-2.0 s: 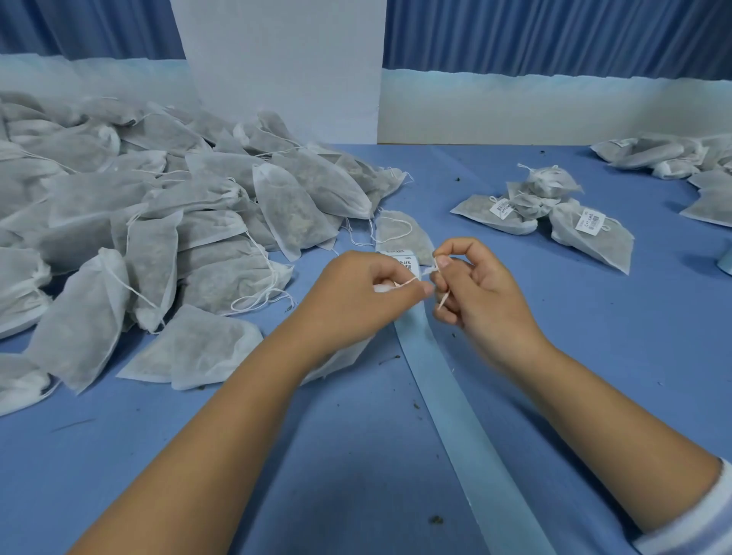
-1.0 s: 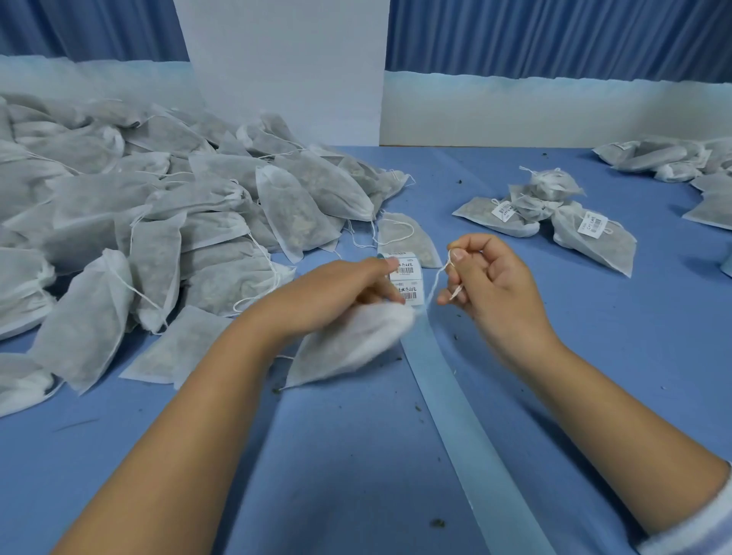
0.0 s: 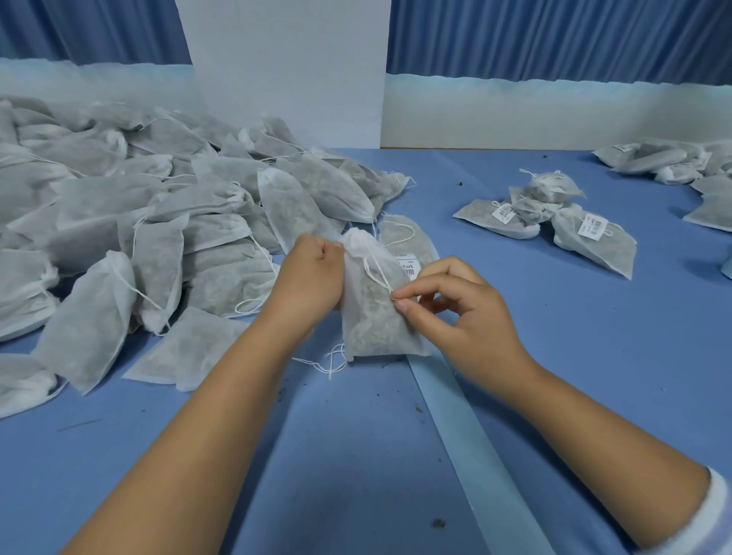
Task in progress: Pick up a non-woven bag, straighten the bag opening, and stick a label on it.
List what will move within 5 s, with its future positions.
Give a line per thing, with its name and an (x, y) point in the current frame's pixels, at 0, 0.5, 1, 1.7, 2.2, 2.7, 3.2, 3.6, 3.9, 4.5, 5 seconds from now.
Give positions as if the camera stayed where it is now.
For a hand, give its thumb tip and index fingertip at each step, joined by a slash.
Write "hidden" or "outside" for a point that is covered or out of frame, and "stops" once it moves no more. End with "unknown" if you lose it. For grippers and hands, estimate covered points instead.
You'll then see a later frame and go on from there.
white non-woven drawstring bag: (377, 300) (380, 291) (384, 285) (375, 295) (377, 304) (356, 301) (363, 306) (360, 304) (357, 296) (373, 327) (402, 340)
white barcode label: hidden hidden hidden hidden (418, 325) (414, 329) (416, 315) (406, 308) (405, 301) (437, 237) (432, 225)
left hand: (332, 242)/(337, 266) (340, 248)/(353, 261) (391, 269)/(387, 269) (376, 272)/(381, 276) (375, 285)/(384, 286) (369, 280)/(375, 287) (379, 289)/(380, 296) (376, 282)/(382, 288) (372, 276)/(377, 279) (387, 299)/(390, 299) (411, 335)/(421, 317)
right hand: (399, 302)/(392, 293) (406, 295)/(399, 290) (416, 287)/(406, 275) (407, 329)/(395, 329) (412, 333)/(401, 311) (406, 326)/(398, 288) (413, 305)/(411, 287) (415, 305)/(409, 290) (417, 297)/(411, 284) (438, 268)/(442, 243) (420, 283)/(436, 229)

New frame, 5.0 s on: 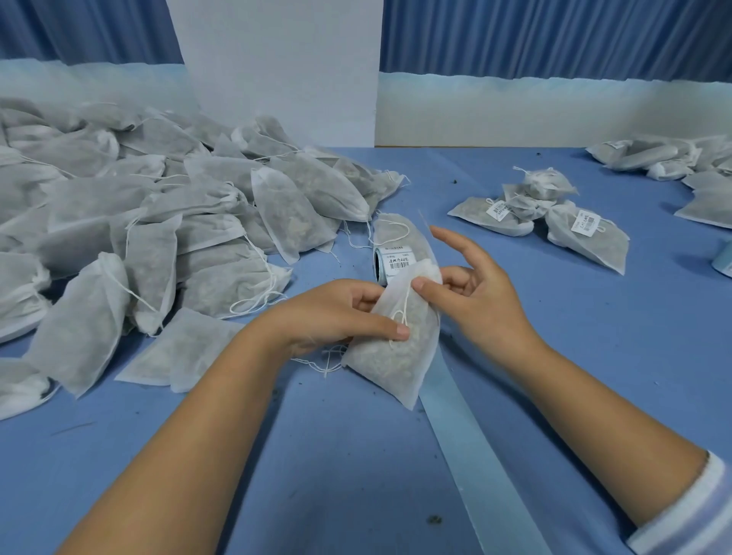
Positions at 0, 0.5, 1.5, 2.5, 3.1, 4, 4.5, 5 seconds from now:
white non-woven drawstring bag: (397, 338) (385, 328) (389, 326) (397, 301) (399, 257) (503, 245) stops
white non-woven drawstring bag: (228, 288) (228, 288) (228, 288) (228, 288) (222, 286) (374, 282) (372, 292) (357, 320)
white barcode label: (426, 223) (411, 258) (403, 291) (402, 270) (389, 228) hidden hidden hidden
left hand: (407, 333)/(416, 315) (394, 321)/(394, 311) (401, 276)/(401, 298) (391, 265)/(395, 280) (289, 276)/(283, 255) (389, 268)/(403, 256) (380, 287)/(395, 282) (401, 293)/(413, 306)
right hand: (415, 281)/(430, 227) (426, 264)/(426, 256) (404, 291)/(407, 276) (414, 271)/(408, 261) (426, 266)/(424, 249) (395, 300)/(399, 254) (418, 279)/(418, 287) (409, 282)/(406, 278)

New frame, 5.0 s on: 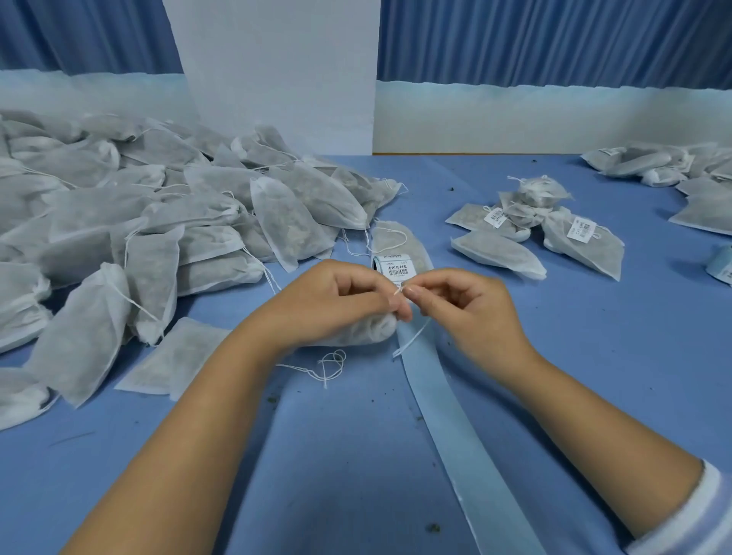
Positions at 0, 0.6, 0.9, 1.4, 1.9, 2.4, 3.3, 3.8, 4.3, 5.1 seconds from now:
white non-woven drawstring bag: (355, 328) (345, 351) (335, 334) (339, 334) (342, 338) (341, 336) (336, 336) (337, 336) (338, 343) (333, 346)
left hand: (398, 302)/(410, 314) (394, 323)/(402, 340) (390, 292)/(403, 307) (389, 297)/(396, 313) (394, 303)/(388, 312) (387, 307)/(391, 308) (387, 299)/(395, 309) (387, 297)/(395, 308) (379, 284)/(393, 305) (399, 310)/(388, 322)
right hand: (407, 290)/(403, 286) (404, 298)/(397, 292) (405, 299)/(404, 289) (396, 313)/(400, 314) (395, 313)/(411, 298) (397, 311)/(390, 316) (405, 305)/(399, 301) (396, 310)/(392, 298) (400, 296)/(398, 296) (420, 275)/(418, 278)

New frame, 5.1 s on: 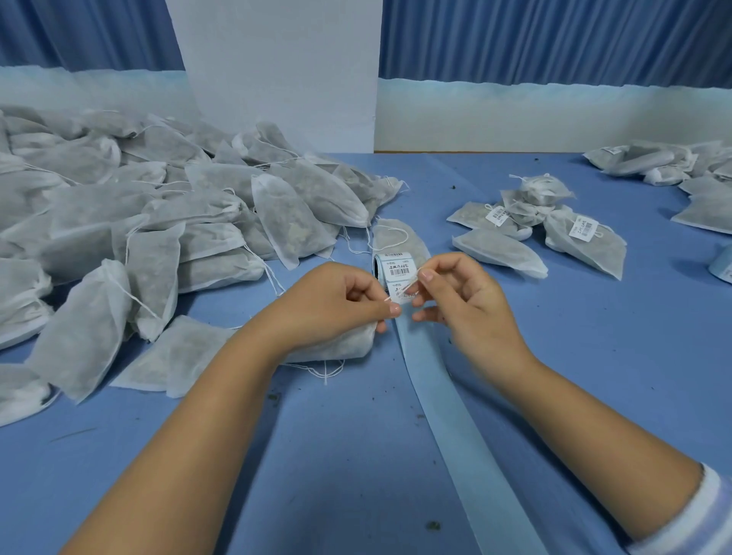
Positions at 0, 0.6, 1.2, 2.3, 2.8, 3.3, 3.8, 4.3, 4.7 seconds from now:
white non-woven drawstring bag: (334, 343) (329, 355) (328, 355) (371, 308) (370, 308) (344, 305) (351, 330) (351, 334) (347, 323)
white barcode label: (401, 292) (401, 292) (401, 292) (401, 292) (401, 292) (401, 292) (408, 326) (408, 319) (402, 311)
left hand: (400, 308)/(389, 320) (399, 319)/(378, 331) (402, 322)/(386, 335) (391, 241)/(407, 270) (359, 245)/(376, 266) (366, 276)/(366, 281) (372, 302)/(377, 304) (371, 301)/(382, 305) (367, 291)/(380, 292)
right hand: (421, 273)/(420, 276) (422, 269)/(420, 277) (419, 271)/(417, 277) (403, 288)/(395, 285) (392, 306)/(382, 305) (415, 299)/(397, 286) (402, 333)/(399, 311) (398, 328)/(396, 308) (405, 310)/(399, 295)

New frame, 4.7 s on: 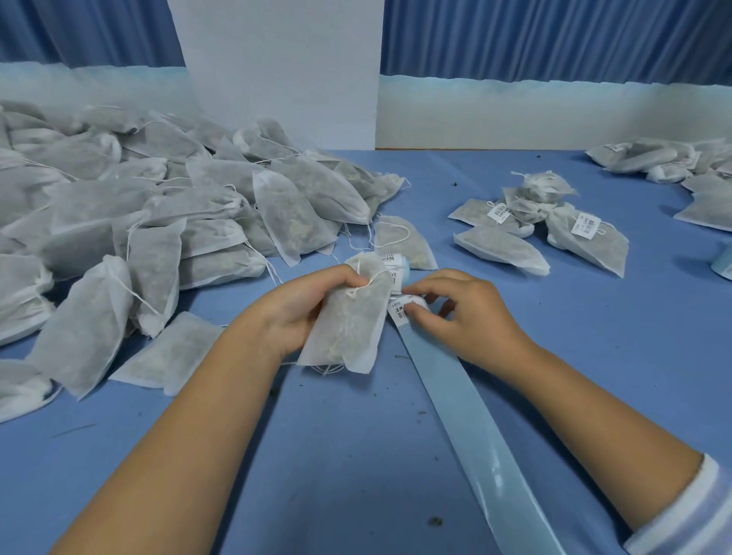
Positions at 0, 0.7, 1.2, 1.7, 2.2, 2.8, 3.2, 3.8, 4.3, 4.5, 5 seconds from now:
white non-woven drawstring bag: (349, 319) (347, 322) (370, 347) (376, 332) (374, 322) (379, 323) (380, 326) (388, 315) (394, 307) (382, 284) (484, 162)
white barcode label: (404, 308) (417, 289) (411, 230) (423, 233) (397, 290) (400, 293) (401, 297) (399, 286) (401, 281) (381, 257) (503, 150)
left hand: (369, 288)/(382, 289) (366, 294)/(372, 297) (406, 321)/(411, 316) (396, 323)/(394, 323) (385, 312)/(389, 309) (390, 311)/(396, 303) (408, 290)/(406, 302) (389, 265)/(398, 287) (396, 278)/(402, 288) (372, 256)/(384, 270) (324, 251)/(332, 258)
right hand: (407, 306)/(401, 292) (430, 288)/(433, 290) (405, 290)/(413, 241) (416, 275)/(423, 242) (409, 284)/(408, 289) (404, 288)/(405, 288) (401, 297)/(408, 292) (412, 277)/(404, 285) (408, 281)/(404, 275) (403, 286)/(417, 247) (460, 244)/(478, 206)

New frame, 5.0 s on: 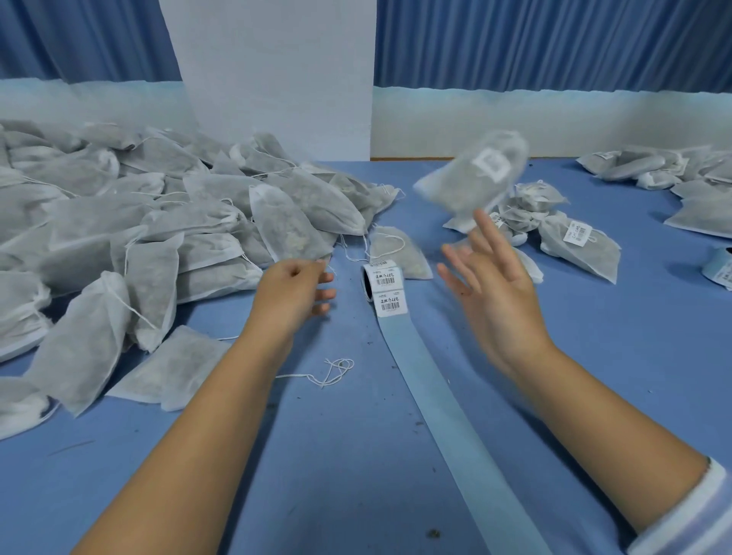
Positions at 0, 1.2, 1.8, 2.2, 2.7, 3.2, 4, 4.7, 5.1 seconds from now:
white non-woven drawstring bag: (474, 175) (481, 216) stops
white non-woven drawstring bag: (209, 249) (224, 255) (340, 306) (332, 334) (308, 345) (297, 350) (296, 363) (302, 363) (307, 368)
white barcode label: (492, 164) (488, 225) stops
left hand: (319, 264)/(328, 270) (262, 281)/(260, 285) (362, 311)/(358, 307) (387, 329)/(382, 321) (356, 329)/(374, 313) (363, 305)/(369, 313) (373, 299)/(373, 320) (379, 300)/(382, 304) (392, 315)/(397, 328)
right hand: (453, 254)/(470, 217) (395, 318)/(378, 314) (382, 318)/(381, 288) (385, 319)/(381, 298) (426, 275)/(416, 284) (443, 270)/(457, 304) (389, 335)/(386, 332) (391, 331)/(381, 326) (385, 333)/(376, 282)

